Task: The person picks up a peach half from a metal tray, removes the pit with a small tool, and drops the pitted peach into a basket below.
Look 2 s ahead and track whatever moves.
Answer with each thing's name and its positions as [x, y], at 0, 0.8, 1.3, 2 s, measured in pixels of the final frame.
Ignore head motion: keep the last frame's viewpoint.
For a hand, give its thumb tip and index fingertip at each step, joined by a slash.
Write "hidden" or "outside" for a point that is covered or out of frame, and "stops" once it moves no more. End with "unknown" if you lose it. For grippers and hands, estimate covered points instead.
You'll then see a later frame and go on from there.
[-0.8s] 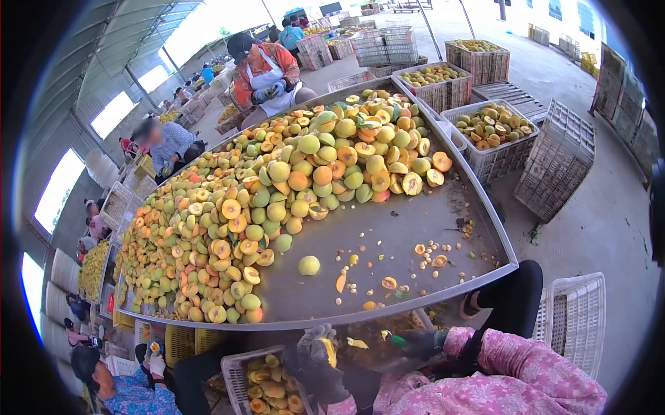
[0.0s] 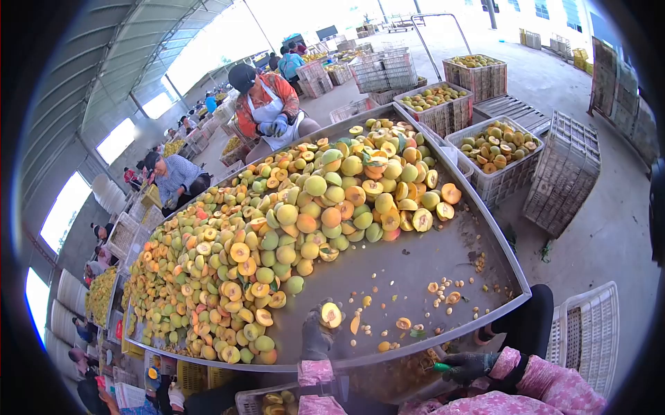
yellow-green peach half: [330, 314] [390, 385] [394, 390] [388, 388]
green-handled pitting tool: [439, 366] [402, 373] [402, 377] [398, 381]
left hand: [323, 307]/[328, 298] [398, 366]/[387, 352] [391, 369]/[392, 356] [381, 366]/[395, 360]
right hand: [445, 370]/[436, 369] [412, 385]/[397, 364] [409, 392]/[394, 369] [400, 390]/[391, 386]

